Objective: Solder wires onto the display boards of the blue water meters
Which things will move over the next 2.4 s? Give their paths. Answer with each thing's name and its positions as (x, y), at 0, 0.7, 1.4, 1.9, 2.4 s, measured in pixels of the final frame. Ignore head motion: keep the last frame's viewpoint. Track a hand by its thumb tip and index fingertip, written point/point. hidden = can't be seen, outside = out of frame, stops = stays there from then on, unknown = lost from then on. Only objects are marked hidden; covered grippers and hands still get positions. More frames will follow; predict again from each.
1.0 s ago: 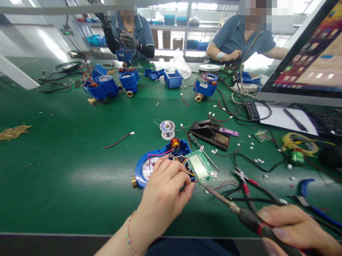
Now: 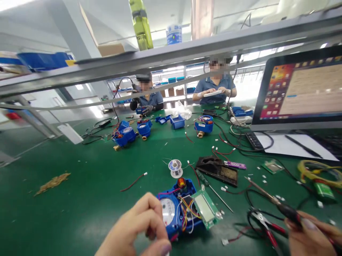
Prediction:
soldering iron with black and red handle: (289, 212) (307, 220) (314, 205) (237, 165) (237, 158)
red and black meter lead wire: (169, 205) (171, 220) stops
thin silver solder wire strand: (166, 161) (166, 161) (166, 161) (160, 171) (145, 178)
right hand: (295, 219)/(304, 221) (313, 222)/(326, 235) (284, 183)/(295, 183) (227, 162)/(231, 159) (229, 153)/(232, 152)

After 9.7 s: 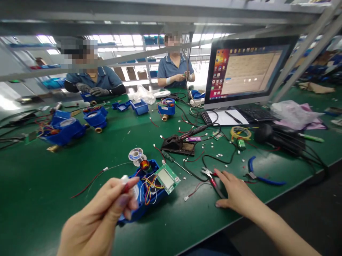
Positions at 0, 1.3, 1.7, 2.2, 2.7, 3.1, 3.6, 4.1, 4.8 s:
red and grey wire cutters: (214, 183) (216, 195) (231, 181) (205, 205) (185, 211) (185, 212) (186, 214) (158, 223) (177, 206)
red and black meter lead wire: (131, 189) (172, 195) (149, 187) (159, 190) (157, 200) (156, 201) (148, 194) (121, 203) (128, 193)
left hand: (127, 193)/(135, 184) (173, 197)/(179, 197) (155, 194)/(154, 197) (163, 191)/(165, 195) (162, 201)/(166, 199) (162, 203)/(166, 203) (157, 194)/(161, 217) (113, 191)/(127, 218) (124, 179)/(128, 207)
right hand: (223, 202)/(217, 170) (213, 205)/(208, 200) (218, 181)/(227, 184) (199, 210)/(195, 197) (192, 221)/(178, 198) (191, 220)/(178, 201) (181, 229)/(178, 224) (154, 255)/(151, 235) (174, 234)/(164, 209)

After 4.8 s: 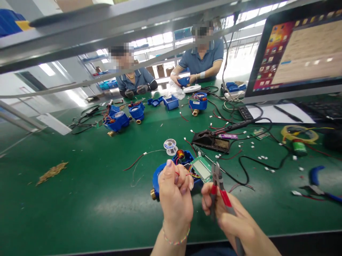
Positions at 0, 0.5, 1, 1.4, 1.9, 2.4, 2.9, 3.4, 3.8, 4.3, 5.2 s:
soldering iron with black and red handle: (226, 129) (226, 129) (226, 129) (226, 129) (226, 129) (226, 129) (226, 129) (226, 129) (255, 128) (256, 139) (271, 162)
red and grey wire cutters: (221, 193) (212, 203) (210, 204) (211, 203) (206, 201) (211, 188) (240, 176) (251, 180) stops
red and black meter lead wire: (176, 172) (192, 176) (190, 175) (190, 175) (183, 171) (172, 169) (168, 168) (164, 168) (166, 164) (174, 170) (173, 170)
left hand: (172, 160)/(176, 183) (195, 179)/(198, 199) (193, 178)/(194, 199) (193, 177)/(194, 199) (179, 167)/(186, 185) (166, 160)/(167, 181) (165, 162)/(171, 180) (144, 164)/(152, 172) (164, 172)/(160, 161) (174, 169)/(173, 172) (173, 168)/(178, 171)
right hand: (218, 218)/(205, 194) (221, 238)/(197, 211) (221, 237)/(199, 211) (219, 232)/(199, 216) (208, 228)/(203, 217) (203, 213)/(206, 201) (233, 185)/(235, 181) (226, 140)/(228, 137) (250, 122)/(247, 126) (243, 134)/(240, 137) (250, 160)/(252, 154)

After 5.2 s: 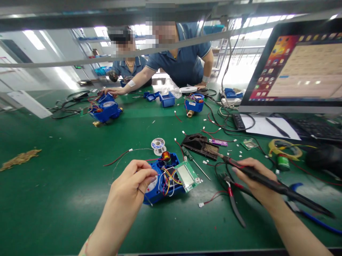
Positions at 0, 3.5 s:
left hand: (152, 173)/(158, 177) (178, 195)/(180, 199)

